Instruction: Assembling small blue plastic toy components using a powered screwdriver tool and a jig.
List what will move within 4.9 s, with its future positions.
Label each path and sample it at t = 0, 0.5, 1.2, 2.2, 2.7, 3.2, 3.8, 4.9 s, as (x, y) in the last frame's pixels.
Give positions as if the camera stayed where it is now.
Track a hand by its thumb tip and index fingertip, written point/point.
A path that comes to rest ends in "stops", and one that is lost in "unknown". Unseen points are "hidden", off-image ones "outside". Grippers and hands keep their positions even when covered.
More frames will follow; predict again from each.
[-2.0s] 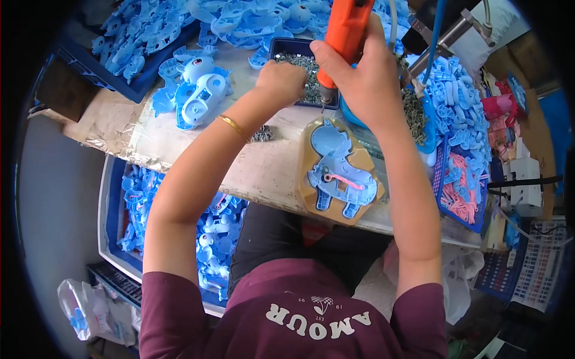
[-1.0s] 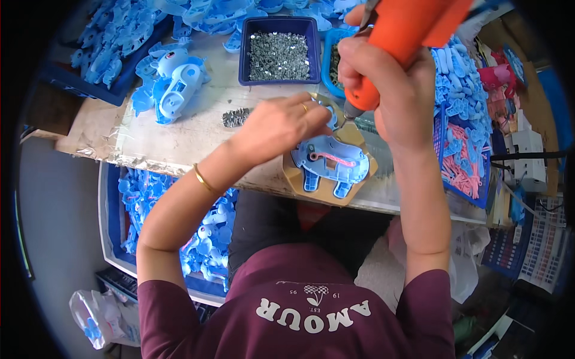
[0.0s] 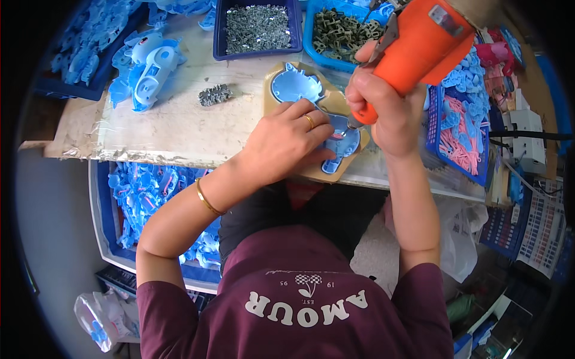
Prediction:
orange electric screwdriver: (415, 49) (415, 56) (416, 56) outside stops
black and silver pneumatic screwdriver with blue hose: hidden hidden hidden hidden (380, 28) (402, 28) outside outside
blue toy half-shell with legs and pink lever: (331, 133) (331, 133) (331, 133) (331, 133) (331, 133) (331, 133) (291, 160) hidden
left hand: (326, 155)/(327, 132) (326, 154)/(324, 135) (326, 153)/(323, 134) (299, 164)/(311, 138) (306, 161)/(311, 132) (305, 158)/(310, 133) (245, 195)/(246, 183) (362, 167)/(388, 151)

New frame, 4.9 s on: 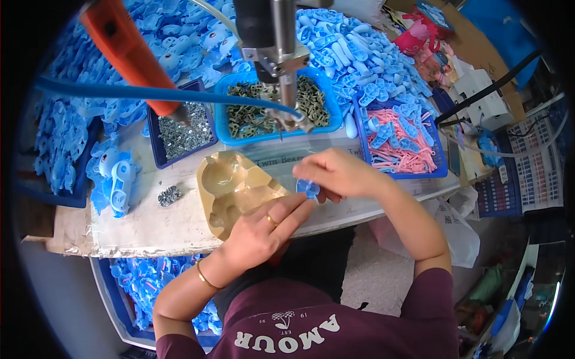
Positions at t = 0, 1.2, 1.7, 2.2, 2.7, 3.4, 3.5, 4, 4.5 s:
blue toy animal half-shell: (117, 180) (117, 180) (115, 177) (246, 175) (251, 203) stops
small blue toy leg: (307, 188) (269, 229) stops
small olive plastic linkage: hidden hidden hidden hidden hidden hidden (287, 114) (253, 175) (254, 192)
left hand: (295, 222)/(307, 203) (202, 230)/(196, 216) (135, 207)/(110, 196) (211, 231)/(193, 207) (248, 224)/(235, 189) (261, 221)/(253, 187) (261, 221)/(252, 187) (254, 184)/(246, 160) (249, 193)/(254, 181)
right hand: (296, 181)/(305, 186) (241, 208)/(237, 198) (223, 219)/(217, 201) (269, 210)/(249, 171) (283, 220)/(270, 184) (289, 114)/(289, 109) (290, 114)/(291, 110) (261, 177)/(258, 173) (407, 160)/(401, 155)

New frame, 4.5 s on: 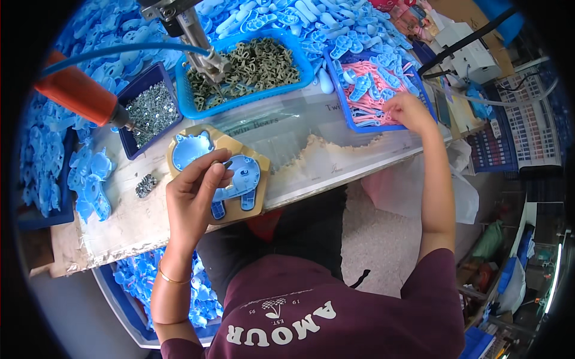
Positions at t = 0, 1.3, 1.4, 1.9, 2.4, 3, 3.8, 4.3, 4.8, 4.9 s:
orange electric screwdriver: (76, 92) (76, 92) (76, 92) (76, 92) (76, 92) (76, 92) hidden hidden (86, 111) (98, 108)
small olive plastic linkage: (225, 164) (219, 160) (217, 157) (221, 170) (211, 185) (205, 181) hidden hidden (209, 182) (209, 182)
pink plastic lever with ring end: hidden (219, 162) (220, 154) (222, 166) (212, 184) (211, 184) (217, 181) (219, 179) (187, 196) (187, 196)
left hand: (218, 166)/(224, 153) (207, 155)/(217, 153) (207, 155)/(216, 152) (205, 157)/(215, 156) (180, 161)/(186, 151) (191, 186)/(190, 179) (223, 207)/(213, 189) (219, 207)/(214, 186) (143, 148)/(141, 148) (145, 137)/(141, 135)
right hand: (392, 114)/(385, 109) (236, 166)/(237, 157) (239, 162)/(238, 149) (239, 164)/(233, 150) (225, 183)/(223, 175) (221, 183)/(223, 177) (231, 181)/(227, 175) (248, 172)/(247, 167) (52, 137)/(54, 76) (62, 132)/(67, 69)

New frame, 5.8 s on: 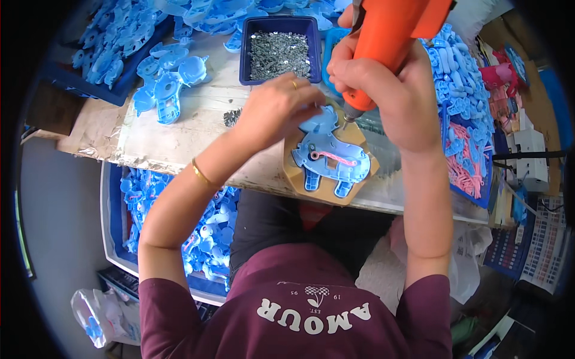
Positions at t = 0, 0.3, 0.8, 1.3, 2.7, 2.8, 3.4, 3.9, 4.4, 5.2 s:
orange electric screwdriver: (388, 36) (413, 55) (414, 74) (423, 88) hidden hidden hidden outside stops
black and silver pneumatic screwdriver with blue hose: hidden hidden hidden hidden (418, 43) (415, 45) (373, 81) (441, 43) stops
blue toy animal half-shell: (329, 153) (329, 153) (329, 153) (329, 153) (329, 153) (329, 153) (329, 153) (304, 184) hidden hidden
small blue toy leg: (342, 188) (342, 188) (342, 188) (342, 188) (342, 188) (342, 188) (342, 188) (297, 235) hidden hidden
small blue toy leg: hidden hidden hidden hidden hidden hidden hidden hidden (456, 107) (351, 168)
pink plastic lever with ring end: (333, 157) (333, 157) (333, 157) (333, 157) (333, 157) (333, 157) (333, 157) (322, 194) hidden hidden
left hand: (318, 112)/(317, 104) (343, 150)/(337, 138) (345, 174)/(342, 149) (337, 179)/(337, 158) (321, 183)/(331, 159) (321, 183)/(331, 158) (323, 184)/(330, 158) (254, 213)/(253, 201) (208, 207)/(211, 175) (323, 198)/(344, 186)
right hand: (335, 62)/(338, 28) (338, 70)/(351, 61) (346, 112)/(349, 78) (367, 113)/(372, 90) unknown

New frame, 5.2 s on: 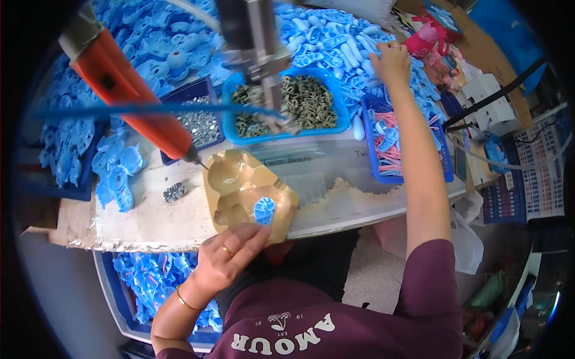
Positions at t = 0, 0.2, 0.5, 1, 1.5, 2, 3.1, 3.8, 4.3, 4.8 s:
blue toy animal half-shell: (119, 178) (119, 178) (119, 178) (119, 178) (121, 181) (228, 201) (255, 204) (255, 198) stops
small blue toy leg: (264, 212) (270, 218) (275, 211) (274, 228) stops
small blue toy leg: hidden hidden (317, 122) (248, 219) (244, 230) stops
small olive plastic linkage: hidden hidden hidden hidden hidden hidden hidden hidden (299, 111) (286, 199)
left hand: (258, 242)/(267, 229) (267, 247)/(278, 233) (272, 242)/(286, 227) (211, 243)/(210, 233) (144, 212)/(136, 210) (240, 257)/(231, 243) (270, 220)/(261, 182) (272, 221)/(262, 184) (273, 222)/(263, 183) (277, 202)/(275, 193)
right hand: (375, 54)/(380, 45) (379, 46)/(383, 40) (326, 110)/(319, 102) (247, 212)/(241, 199) (242, 210)/(239, 204) (254, 194)/(249, 178) (290, 219)/(279, 183) (293, 115)/(288, 110) (299, 109)/(294, 108) (311, 192)/(301, 185)

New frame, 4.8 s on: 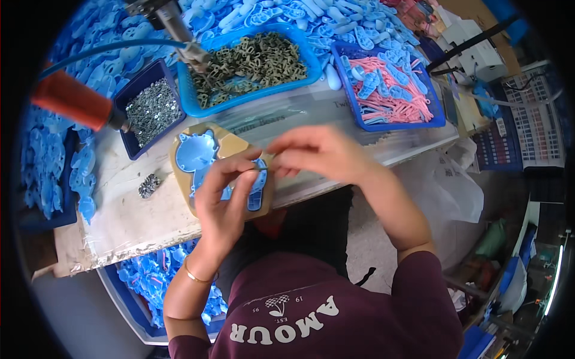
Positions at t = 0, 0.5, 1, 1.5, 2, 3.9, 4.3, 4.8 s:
small olive plastic linkage: (261, 168) (238, 175) (224, 175) hidden hidden hidden hidden hidden
small olive plastic linkage: hidden hidden hidden (240, 170) (239, 181) (218, 184) (218, 182) hidden
pink plastic lever with ring end: hidden hidden (397, 102) (258, 174) (254, 178) (226, 181) (226, 177) (223, 180)
left hand: (250, 173)/(246, 164) (235, 179)/(234, 164) (219, 174)/(223, 160) (230, 169)/(236, 162) (227, 172)/(235, 167) (223, 206)/(206, 179) (224, 205)/(206, 178) (224, 207)/(216, 191)
right hand: (287, 154)/(275, 149) (375, 108)/(376, 103) (389, 105)/(391, 101) (275, 185)/(270, 171) (266, 186)/(261, 172) (229, 182)/(230, 176) (232, 180)/(232, 174) (232, 177)/(230, 173)

